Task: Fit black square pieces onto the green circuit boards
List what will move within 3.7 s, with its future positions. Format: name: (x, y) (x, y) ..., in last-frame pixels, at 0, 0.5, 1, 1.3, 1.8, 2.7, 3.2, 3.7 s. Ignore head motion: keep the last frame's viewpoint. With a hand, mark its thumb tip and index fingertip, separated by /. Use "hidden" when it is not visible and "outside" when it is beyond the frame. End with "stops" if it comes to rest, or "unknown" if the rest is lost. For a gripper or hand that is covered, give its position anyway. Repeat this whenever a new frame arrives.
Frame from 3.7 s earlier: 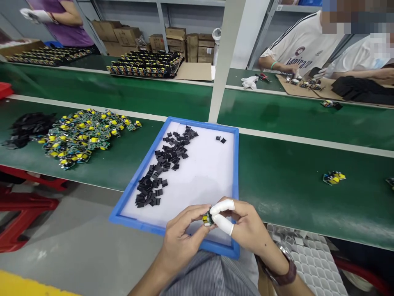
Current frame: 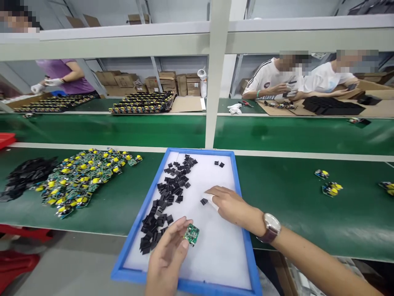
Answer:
green circuit board with yellow transformer: (191, 234) (213, 230) (237, 222) (240, 237) (249, 260) (243, 251) (243, 245) (248, 246)
black square piece: (204, 201) (217, 222) (225, 230) (228, 242) (229, 251) stops
left hand: (184, 237)/(184, 221) (201, 244)/(200, 225) (215, 243)/(212, 225) (211, 237)/(218, 227) (230, 269)/(223, 236) (226, 260)/(224, 238) (224, 260)/(225, 239) (222, 262)/(227, 243)
right hand: (217, 201)/(209, 206) (223, 222)/(217, 221) (229, 232)/(229, 233) (235, 243)/(231, 241) (234, 254)/(233, 252) (234, 252)/(227, 252) (235, 252)/(224, 249) (234, 256)/(235, 265)

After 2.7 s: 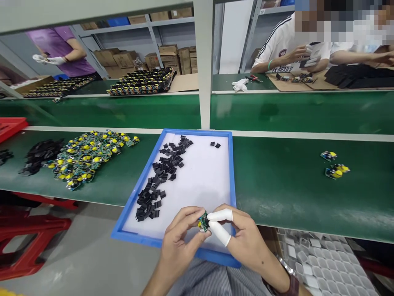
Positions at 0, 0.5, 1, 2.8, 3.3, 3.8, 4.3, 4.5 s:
green circuit board with yellow transformer: (203, 222) (204, 221) (207, 224) hidden hidden hidden (327, 160) (327, 160)
green circuit board with yellow transformer: hidden hidden hidden hidden hidden (121, 174) (189, 204) (195, 208)
black square piece: hidden hidden hidden hidden hidden (182, 173) (206, 206) (211, 210)
left hand: (206, 230)/(206, 212) (205, 230)/(207, 213) (203, 232)/(208, 216) (123, 198)/(122, 189) (115, 160)/(115, 158) (113, 173)/(118, 170) (182, 204)/(194, 195) (188, 207)/(196, 196)
right hand: (214, 224)/(206, 224) (216, 225)/(204, 222) (215, 227)/(213, 235) unknown

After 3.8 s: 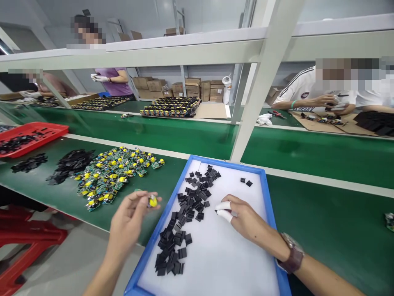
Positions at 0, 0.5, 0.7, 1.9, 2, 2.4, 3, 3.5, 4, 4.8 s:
green circuit board with yellow transformer: (152, 201) outside outside outside outside outside outside outside outside outside
black square piece: (217, 210) (270, 283) (281, 294) outside outside outside outside outside outside outside
left hand: (146, 199)/(150, 195) (232, 267)/(243, 253) (241, 274)/(248, 258) outside/(261, 288) outside/(261, 285) outside/(265, 289) outside/(267, 294) outside outside outside
right hand: (222, 211)/(216, 213) (278, 288)/(275, 286) outside/(288, 295) outside outside outside outside outside outside outside

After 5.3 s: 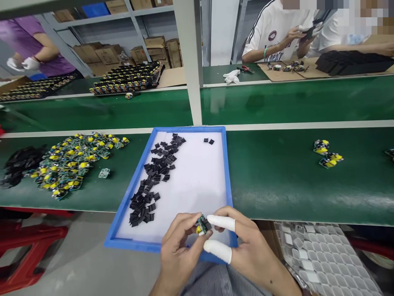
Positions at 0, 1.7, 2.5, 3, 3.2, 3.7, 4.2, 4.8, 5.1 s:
green circuit board with yellow transformer: (201, 225) (314, 153) (311, 152) stops
green circuit board with yellow transformer: (105, 173) (105, 173) (128, 206) (169, 219) (174, 224) (187, 224) (193, 217) (192, 225) (193, 224)
black square piece: hidden hidden hidden (179, 208) (188, 216) (202, 217) (202, 218) (200, 217) (198, 224)
right hand: (211, 241)/(205, 221) (301, 150)/(305, 147) (176, 169)/(173, 176) (187, 208)/(178, 210) (196, 216)/(186, 215) (208, 219)/(204, 215) (206, 223)/(204, 220) (206, 219)/(204, 217) (206, 226)/(201, 225)

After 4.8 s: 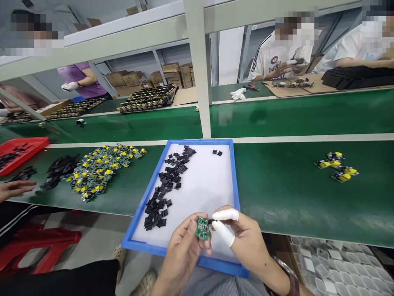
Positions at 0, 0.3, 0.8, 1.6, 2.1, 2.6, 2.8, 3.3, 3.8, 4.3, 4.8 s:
green circuit board with yellow transformer: (203, 229) (204, 227) (205, 229) (208, 230) (209, 229) stops
left hand: (197, 220)/(206, 216) (197, 227)/(203, 216) (208, 241)/(206, 217) (212, 242)/(207, 224) (211, 242)/(209, 225) (212, 241)/(210, 224) (213, 240)/(212, 224) (212, 241)/(211, 222) (213, 242)/(214, 227) (213, 241)/(211, 225) (212, 241)/(214, 226)
right hand: (216, 224)/(214, 221) (216, 230)/(212, 227) (216, 234)/(209, 231) (218, 236)/(207, 235) (216, 234)/(206, 231) (219, 234)/(207, 232) (220, 232)/(209, 227) (219, 231)/(214, 228) (223, 234)/(218, 239) (220, 233)/(213, 228) (220, 233)/(212, 234)

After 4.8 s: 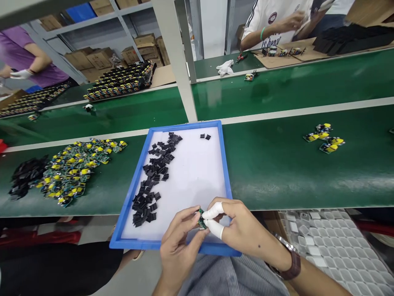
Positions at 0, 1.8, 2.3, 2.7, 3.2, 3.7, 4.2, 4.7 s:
green circuit board with yellow transformer: (201, 219) (292, 161) (299, 156) (305, 152) (313, 145) stops
green circuit board with yellow transformer: hidden hidden hidden (117, 164) (136, 204) (167, 205) (168, 208) (170, 208)
black square piece: hidden hidden hidden hidden (181, 169) (197, 169) (199, 183) (199, 191)
left hand: (203, 230)/(203, 217) (164, 216)/(163, 203) (115, 159)/(110, 153) (124, 163)/(122, 162) (133, 208)/(134, 196) (159, 210)/(165, 197) (162, 211)/(166, 199) (165, 211)/(168, 196)
right hand: (211, 222)/(201, 225) (290, 156)/(294, 160) unknown

